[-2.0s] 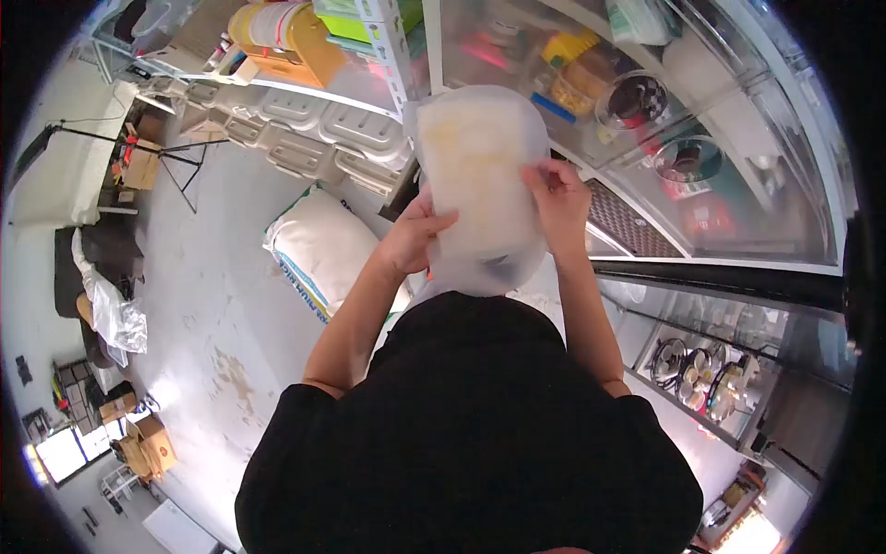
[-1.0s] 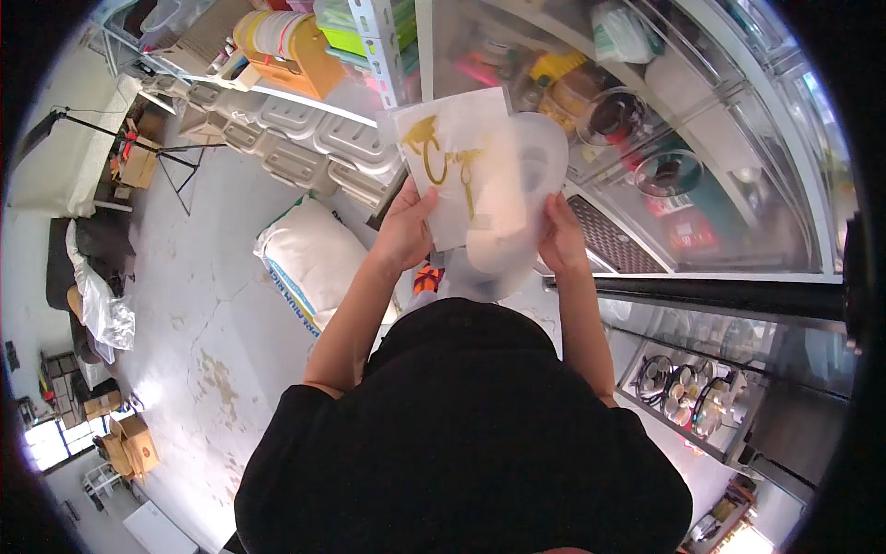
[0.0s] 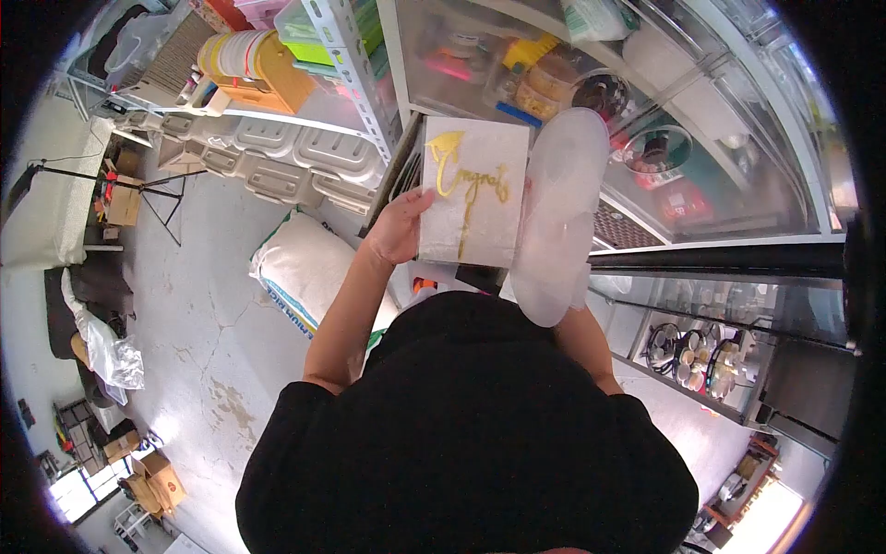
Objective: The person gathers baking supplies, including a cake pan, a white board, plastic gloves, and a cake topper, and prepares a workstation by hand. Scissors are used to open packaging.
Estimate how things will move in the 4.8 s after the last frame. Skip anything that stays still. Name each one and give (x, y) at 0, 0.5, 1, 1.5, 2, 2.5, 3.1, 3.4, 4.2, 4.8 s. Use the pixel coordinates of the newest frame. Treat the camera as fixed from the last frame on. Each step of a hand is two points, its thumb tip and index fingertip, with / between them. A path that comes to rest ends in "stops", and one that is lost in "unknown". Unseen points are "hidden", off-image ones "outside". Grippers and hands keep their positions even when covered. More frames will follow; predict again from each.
gold Congrats cake topper in packet: (472, 191) (363, 154) (420, 183) (436, 183) (466, 167) (455, 173) (488, 170) (471, 159) hidden hidden
stack of translucent number stencils: (559, 215) (512, 202) (562, 217) (556, 229) (551, 231) (553, 237) (575, 257) (586, 268) (552, 263) (470, 357)
left hand: (433, 193)/(452, 192) (329, 172)/(346, 158) (392, 192)/(389, 159) (421, 190)/(426, 163) (451, 201)/(468, 176) (442, 194)/(451, 168) (473, 212)/(477, 191) (450, 208)/(456, 180) (525, 287)/(563, 277) (439, 420)/(459, 328)
right hand: (532, 179)/(517, 174) (537, 186)/(514, 176) (552, 208)/(548, 202) (550, 210)/(548, 203) (555, 210)/(548, 208) (556, 215)/(549, 218) (581, 240)/(577, 236) (588, 254)/(586, 245) (577, 251)/(568, 245) (521, 317)/(512, 311)

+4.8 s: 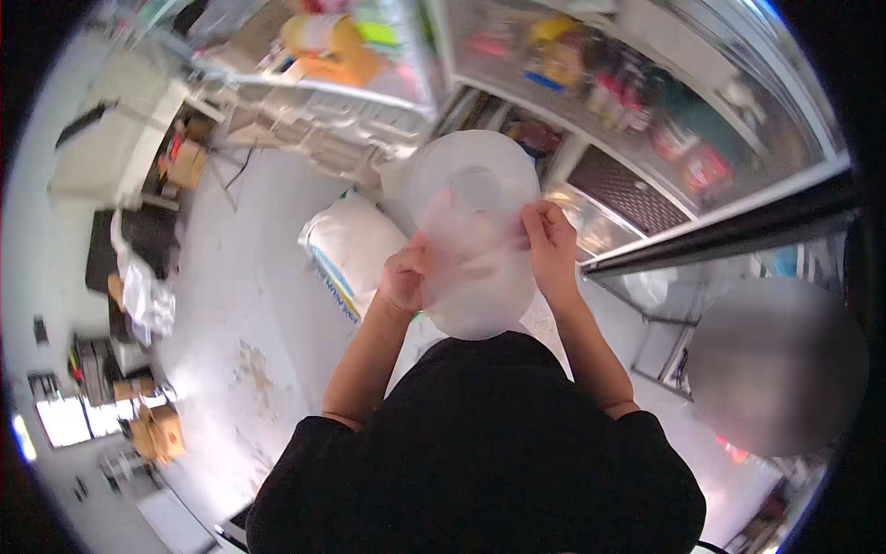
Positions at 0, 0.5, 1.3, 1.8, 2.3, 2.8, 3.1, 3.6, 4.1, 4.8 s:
stack of translucent number stencils: (472, 233) (225, 415) (162, 433) (138, 431) (127, 459) (158, 506) (171, 511) (172, 510) (159, 471) (178, 450)
translucent number 1 stencil: hidden hidden (176, 468) (152, 471) (150, 490) (168, 514) (172, 516) (164, 498) (155, 475) (185, 473)
left hand: (428, 272)/(462, 194) (227, 445)/(205, 413) (164, 455)/(162, 448) (142, 462)/(140, 457) (148, 493)/(147, 490) (156, 505)/(158, 504) (166, 511)/(168, 512) (166, 511)/(171, 510) (156, 465)/(164, 469) (169, 443)/(180, 445)
right hand: (527, 213)/(520, 211) (234, 393)/(234, 378) (156, 413)/(155, 407) (139, 429)/(139, 431) (126, 459)/(129, 464) (153, 501)/(154, 501) (170, 506)/(172, 508) (172, 512)/(175, 513) (153, 469)/(164, 488) (178, 471)/(204, 482)

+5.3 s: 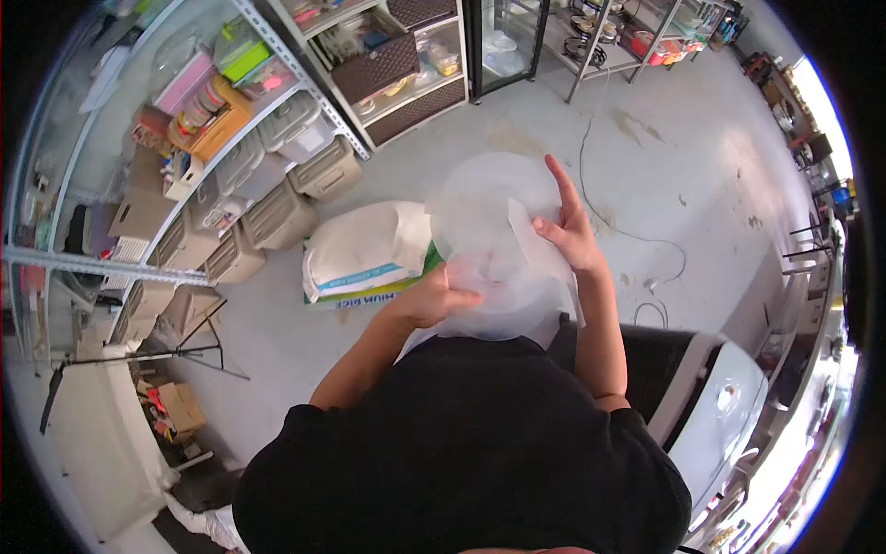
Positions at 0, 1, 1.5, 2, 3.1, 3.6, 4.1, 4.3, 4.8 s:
stack of translucent number stencils: (498, 242) outside outside (363, 5) (377, 11) (368, 9) (346, 21) (339, 26) (340, 27)
translucent number 1 stencil: (543, 256) outside outside (406, 7) (396, 1) (383, 11) (350, 37) (347, 42) (351, 49)
left hand: (478, 301)/(494, 260) outside outside (371, 5)/(366, 6) (362, 25)/(360, 35) (330, 31)/(343, 44) (330, 24)/(340, 31) (331, 35)/(341, 38) (331, 33)/(345, 38)
right hand: (533, 224)/(549, 165) outside outside (381, 4)/(380, 2) outside/(378, 9) (371, 7)/(369, 15) (341, 34)/(345, 35) (338, 39)/(345, 43) (348, 53)/(349, 50)

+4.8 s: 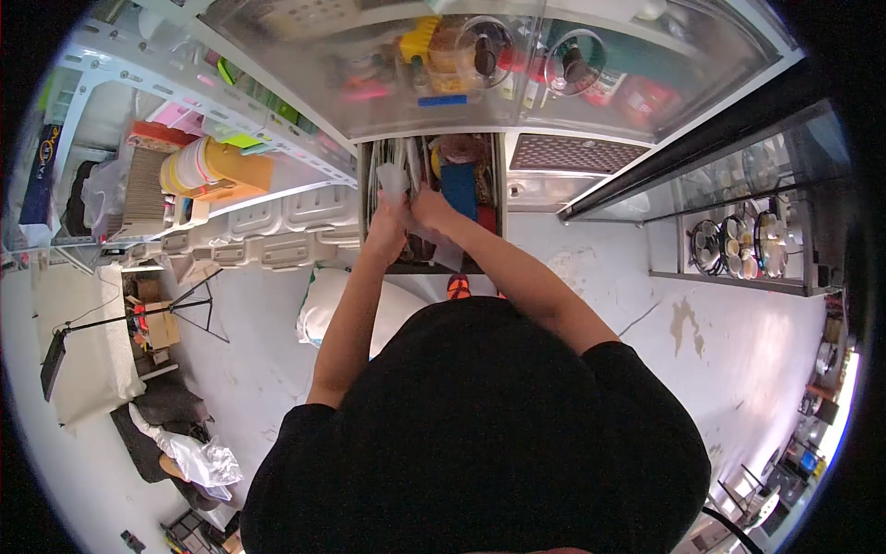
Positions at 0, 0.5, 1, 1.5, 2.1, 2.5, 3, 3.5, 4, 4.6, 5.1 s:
translucent number 1 stencil: (415, 215) (423, 227) (443, 344) (451, 428) (441, 450) (419, 503) outside outside outside outside outside
brown woven storage basket: (433, 201) (433, 201) (433, 201) (433, 201) (436, 234) (425, 227) outside hidden hidden hidden hidden
left hand: (387, 190)/(415, 187) (400, 213)/(418, 209) (415, 334)/(405, 319) (432, 441)/(421, 433) (421, 460)/(410, 450) (412, 510)/(408, 505) outside outside outside outside outside
right hand: (412, 205)/(419, 185) (416, 195)/(427, 198) (425, 231)/(416, 198) (404, 266)/(381, 224) (421, 255)/(380, 230) (404, 196)/(374, 179) outside/(399, 550) outside outside (297, 548)/(295, 544) outside

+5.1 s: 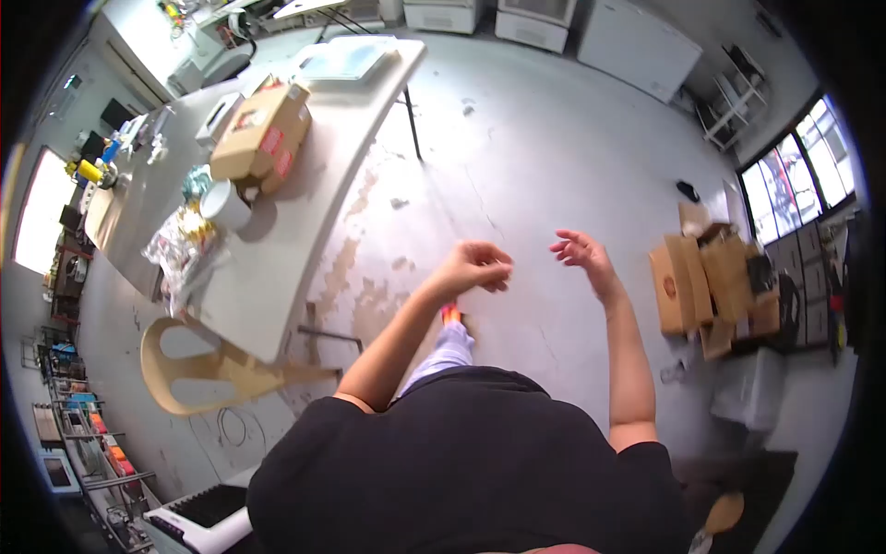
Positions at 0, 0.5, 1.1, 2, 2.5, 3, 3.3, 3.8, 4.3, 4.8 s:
translucent number 1 stencil: (485, 256) hidden hidden outside outside (263, 13) (230, 37) (173, 79) (155, 116) (156, 119)
left hand: (509, 268)/(508, 266) (511, 83)/(516, 85) (429, 2)/(427, 0) outside outside (267, 8)/(259, 14) (232, 32)/(225, 39) (178, 73)/(171, 82) (155, 111)/(152, 120) (156, 114)/(155, 122)
right hand: (568, 242)/(560, 242) (552, 57)/(553, 58) outside outside outside (282, 4)/(279, 9) (241, 29)/(241, 32) (198, 60)/(197, 64) (171, 92)/(171, 95) (163, 105)/(165, 108)

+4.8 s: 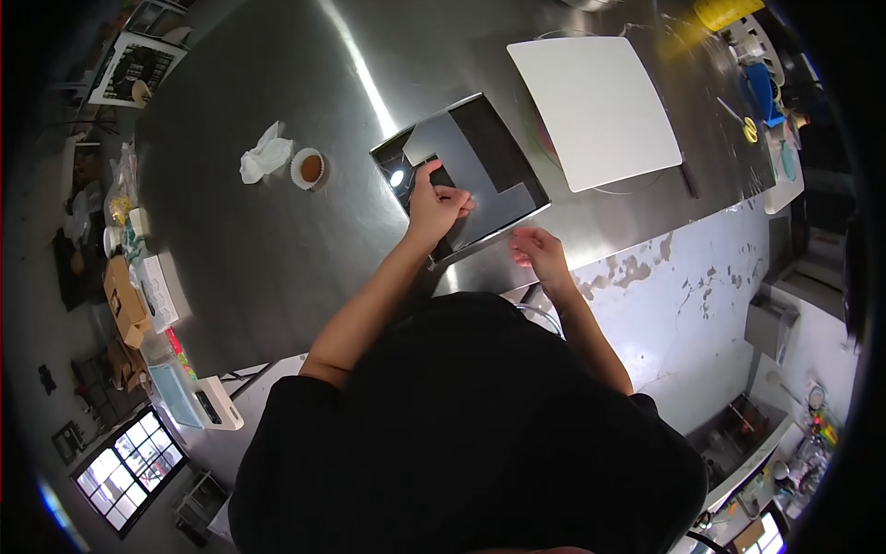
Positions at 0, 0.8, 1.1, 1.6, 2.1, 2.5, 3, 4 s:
left hand: (464, 193)/(441, 169) (397, 232)/(384, 215) (429, 238)/(415, 222) (426, 255)/(432, 252) (435, 266)/(432, 258) (426, 277)/(414, 266) (381, 352)/(392, 352) (360, 295)/(372, 289)
right hand: (519, 240)/(515, 233) (540, 216)/(551, 204) (542, 197)/(536, 195) (546, 205)/(548, 200) (544, 205)/(543, 190) (530, 240)/(526, 245) (390, 346)/(388, 336) (375, 353)/(353, 359)

